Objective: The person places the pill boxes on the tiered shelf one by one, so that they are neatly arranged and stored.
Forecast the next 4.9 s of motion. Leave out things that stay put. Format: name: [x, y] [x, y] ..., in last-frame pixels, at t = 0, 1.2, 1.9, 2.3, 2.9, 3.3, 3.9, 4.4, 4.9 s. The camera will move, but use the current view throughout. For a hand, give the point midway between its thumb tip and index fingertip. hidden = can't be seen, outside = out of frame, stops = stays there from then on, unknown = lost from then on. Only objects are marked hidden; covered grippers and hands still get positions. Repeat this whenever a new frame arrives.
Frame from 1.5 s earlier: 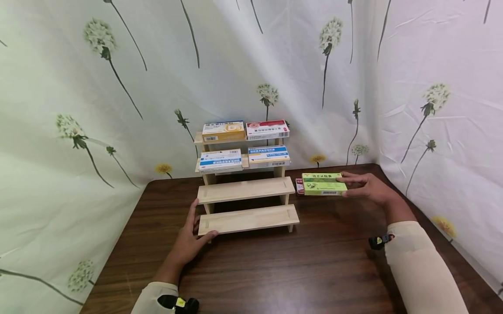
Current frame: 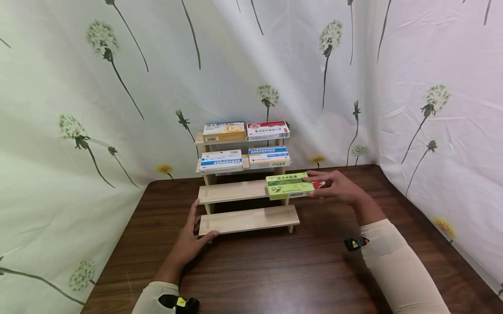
green pill box: [289, 186] [254, 189] [235, 189] [227, 190] stops
right hand: [296, 187] [260, 190] [241, 188] [232, 189] [228, 189] [229, 189] [236, 189] [243, 190] [255, 190]

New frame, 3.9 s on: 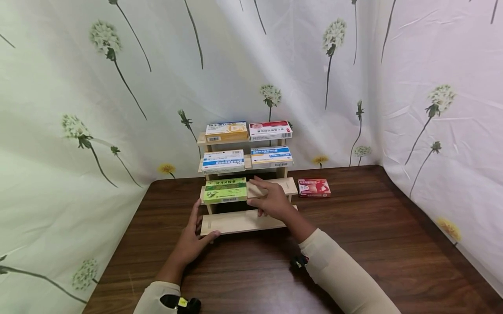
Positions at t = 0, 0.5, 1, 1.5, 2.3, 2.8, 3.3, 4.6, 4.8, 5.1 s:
right hand: [238, 189] [245, 190] [257, 190] [268, 192] [290, 192] [299, 187] [304, 184] [311, 185] stops

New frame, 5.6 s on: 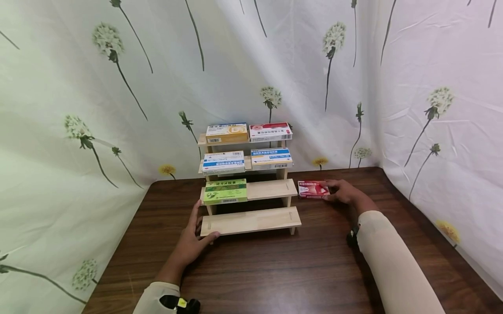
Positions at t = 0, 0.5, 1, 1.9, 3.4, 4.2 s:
small red pill box: [314, 188] [313, 188] [316, 186] [319, 181] [309, 182] [287, 185]
right hand: [312, 190] [312, 189] [315, 187] [319, 183] [312, 184] [290, 187]

